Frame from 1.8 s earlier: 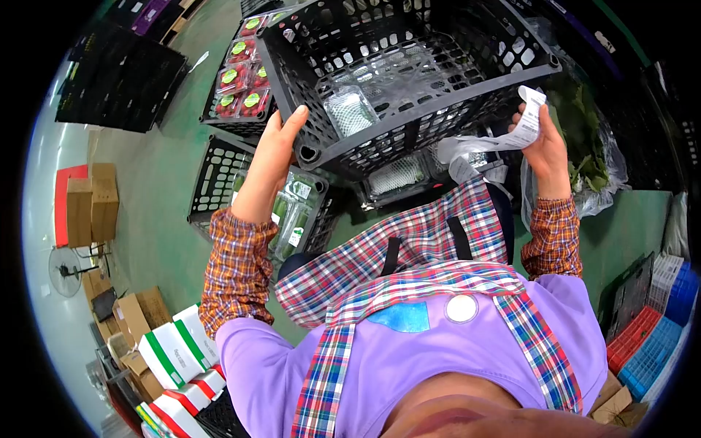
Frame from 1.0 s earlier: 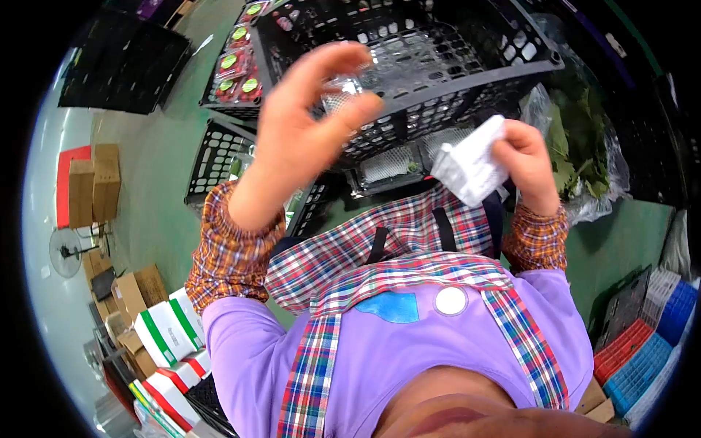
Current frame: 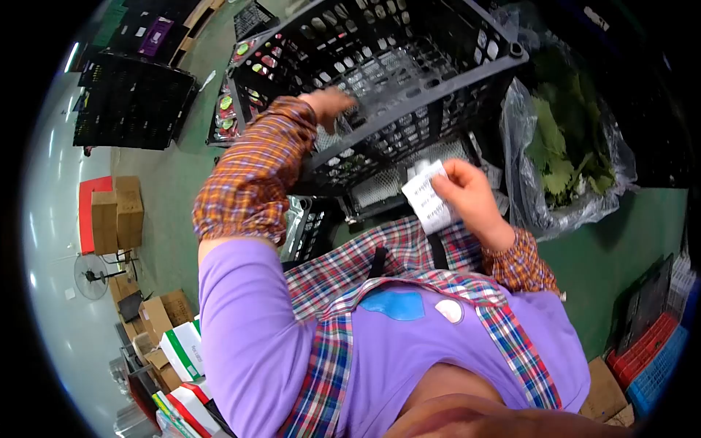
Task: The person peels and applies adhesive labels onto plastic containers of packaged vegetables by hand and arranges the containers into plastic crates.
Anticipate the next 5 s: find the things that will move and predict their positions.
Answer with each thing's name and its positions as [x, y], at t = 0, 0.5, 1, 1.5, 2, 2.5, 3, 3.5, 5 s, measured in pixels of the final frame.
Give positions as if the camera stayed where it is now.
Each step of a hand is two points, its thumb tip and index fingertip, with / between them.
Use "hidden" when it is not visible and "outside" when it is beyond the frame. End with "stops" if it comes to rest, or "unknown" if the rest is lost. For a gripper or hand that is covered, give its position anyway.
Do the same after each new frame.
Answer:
strip of white adhesive labels: [430, 197] [442, 199] [423, 226] [431, 239] [429, 238] [407, 226] [402, 229] [379, 235] [358, 248]
black crate of packed cucumbers: [301, 230] [301, 230] [301, 230] [301, 230] [301, 230] [301, 230] [301, 230] [301, 230] [236, 240]
clear plastic cucumber container: [334, 123] [343, 87] [367, 8] [528, 165] [513, 154] [338, 70] [236, 130] [251, 118] [251, 118]
left hand: [334, 128]/[353, 105] [318, 135]/[322, 130] outside [543, 159]/[533, 157] [513, 156]/[489, 136] [238, 188]/[215, 135] [228, 137]/[218, 137] [286, 243]/[275, 230] [286, 216]/[274, 203]
right hand: [434, 181]/[431, 180] [441, 185]/[438, 185] [415, 214]/[410, 216] [417, 197]/[404, 179] [418, 205]/[407, 192] [406, 208]/[402, 209] [410, 208]/[405, 209] [385, 218]/[382, 219] [350, 238]/[350, 239]

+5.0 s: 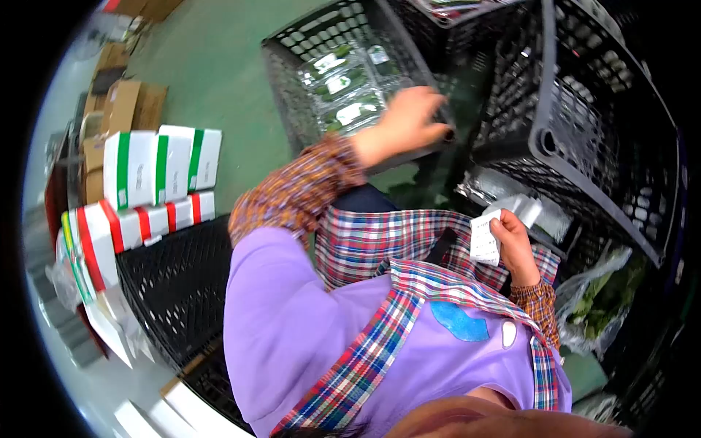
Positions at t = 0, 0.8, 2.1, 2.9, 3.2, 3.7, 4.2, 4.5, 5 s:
black plastic crate: [580, 120] [580, 120] [580, 120] [458, 109] [363, 105] [372, 114] [381, 99] stops
strip of white adhesive labels: [489, 235] [493, 235] [499, 231] [566, 259] [528, 245] [546, 236] [529, 211] [533, 225] [534, 232]
black crate of packed cucumbers: [350, 88] [310, 85] [238, 74] stops
left hand: [445, 129]/[442, 101] [375, 143]/[367, 140] outside/[489, 14] [360, 144]/[359, 118] [257, 216]/[259, 201] [327, 184]/[328, 185] [479, 194]/[474, 193] [530, 212]/[530, 201] [535, 216]/[531, 212]
right hand: [492, 221]/[486, 219] [498, 223]/[492, 222] [506, 223]/[500, 221] [579, 249]/[581, 237] [530, 230]/[518, 225] [561, 221]/[551, 211] [539, 207]/[535, 210] [539, 219]/[540, 217] [537, 223]/[535, 228]

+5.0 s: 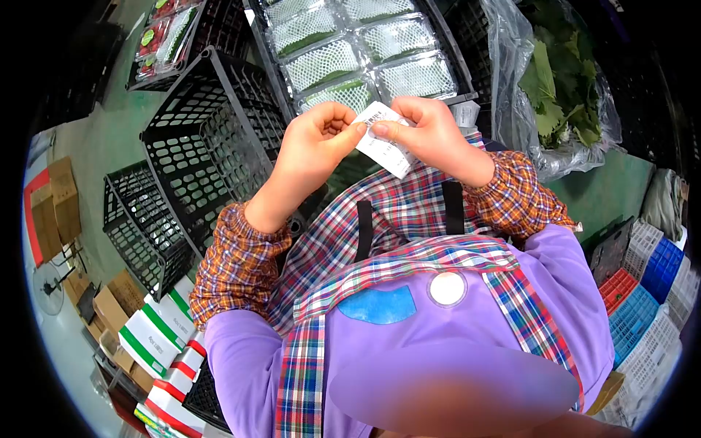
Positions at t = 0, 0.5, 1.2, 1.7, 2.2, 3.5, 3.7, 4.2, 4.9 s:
strip of white adhesive labels: [384, 139] [409, 104] [409, 112] [406, 119] [390, 128] [444, 95] [337, 101] [365, 96] [364, 92]
clear plastic cucumber container: [337, 96] [337, 96] [331, 117] [332, 120] [351, 116] [285, 120] [265, 128] [248, 184] [284, 183]
left hand: [362, 127]/[359, 125] [338, 106]/[325, 86] [347, 111]/[326, 85] [347, 114]/[342, 85] [343, 88]/[358, 84] [301, 114]/[303, 87] [283, 106]/[285, 85] [249, 180]/[233, 179] [281, 176]/[266, 151]
right hand: [374, 129]/[389, 131] [417, 81]/[404, 78] [420, 88]/[401, 81] [409, 96]/[397, 89] [376, 114]/[396, 116] [440, 70]/[442, 84] [350, 62]/[334, 70] [372, 56]/[358, 67] [384, 61]/[369, 68]

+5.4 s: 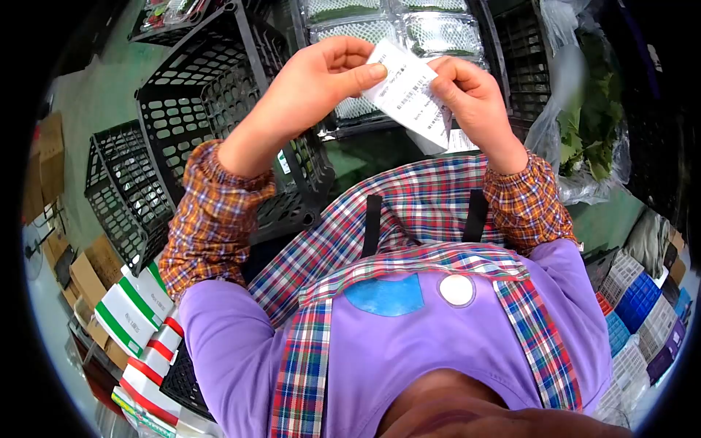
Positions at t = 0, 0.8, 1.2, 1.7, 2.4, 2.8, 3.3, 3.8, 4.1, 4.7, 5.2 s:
strip of white adhesive labels: [410, 93] [430, 116] [464, 78] [448, 85] [424, 113] [418, 117] [415, 121] [423, 124] [466, 112] [420, 97] [413, 96]
clear plastic cucumber container: [356, 33] [356, 33] [356, 33] [361, 72] [395, 97] [394, 106] [397, 109] [400, 108] [370, 92] [208, 150] [245, 175]
left hand: [371, 66]/[372, 55] [417, 103]/[410, 96] [357, 53]/[347, 23] [370, 65]/[358, 38] [396, 62]/[396, 60] [393, 69]/[397, 74] [389, 72]/[399, 78] [404, 109]/[398, 82] [360, 94]/[361, 77] [212, 150]/[200, 146] [239, 195]/[240, 176]
right hand: [428, 82]/[427, 88] [427, 89]/[425, 91] [481, 53]/[466, 49] [453, 63]/[443, 57] [409, 91]/[425, 89] [401, 99]/[421, 98] [399, 105]/[415, 102] [402, 105]/[421, 104] [460, 98]/[463, 97] [432, 73]/[418, 80] [421, 77]/[421, 87]

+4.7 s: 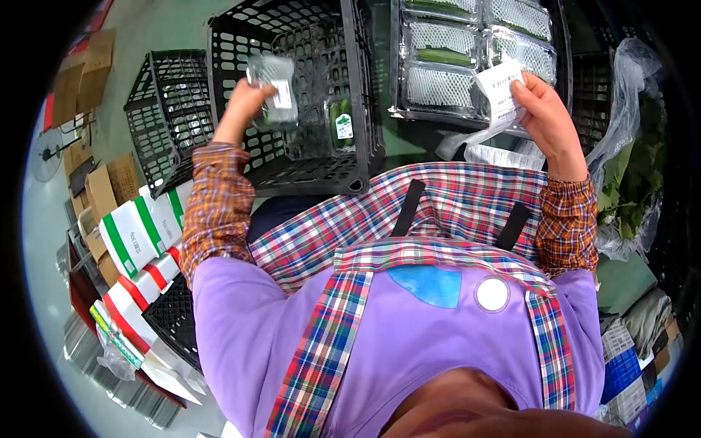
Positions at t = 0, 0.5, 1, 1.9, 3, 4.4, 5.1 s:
strip of white adhesive labels: [499, 99] [493, 96] [484, 98] [497, 109] [521, 96] [505, 116] [507, 89]
clear plastic cucumber container: [274, 90] [298, 126] [312, 130] hidden hidden hidden [308, 139]
clear plastic cucumber container: outside outside outside outside [437, 4] [480, 89] [411, 36]
left hand: [279, 90]/[266, 85] [287, 145]/[293, 127] [318, 147]/[325, 117] [491, 84]/[485, 77] [438, 14]/outside [489, 91]/[484, 62] [406, 27]/[404, 9]
right hand: [515, 81]/[501, 83] [504, 82]/[501, 91] [495, 82]/[492, 91] [503, 92]/[503, 94] [529, 82]/[522, 80] [492, 91]/[512, 101] [517, 69]/[509, 78]

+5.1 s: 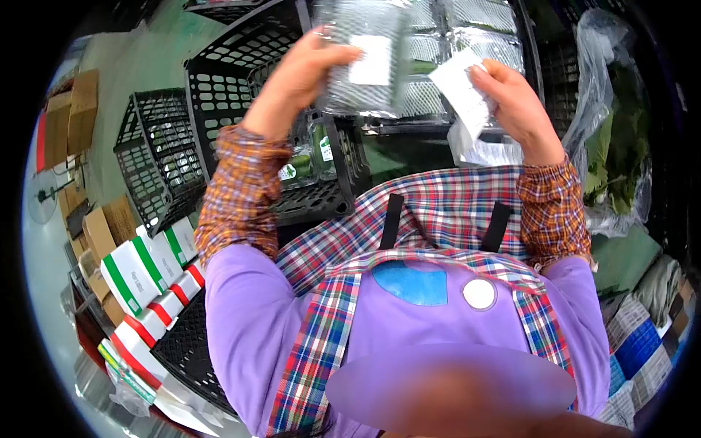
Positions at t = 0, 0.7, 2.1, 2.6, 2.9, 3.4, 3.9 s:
strip of white adhesive labels: [463, 93] [457, 107] [449, 100] [466, 109] [473, 110] [495, 74] [485, 76]
clear plastic cucumber container: [364, 57] [283, 74] [278, 129] stops
left hand: [355, 51]/[354, 32] [296, 79]/[279, 72] [288, 10]/[297, 7] [458, 86]/[453, 83] [460, 88]/[456, 83] [416, 108]/[405, 79] [413, 113]/[401, 90]
right hand: [470, 70]/[464, 81] [463, 83]/[467, 95] [457, 83]/[460, 88] [462, 93]/[467, 100] [464, 92]/[476, 100] [506, 64]/[498, 60] [499, 70]/[492, 65]

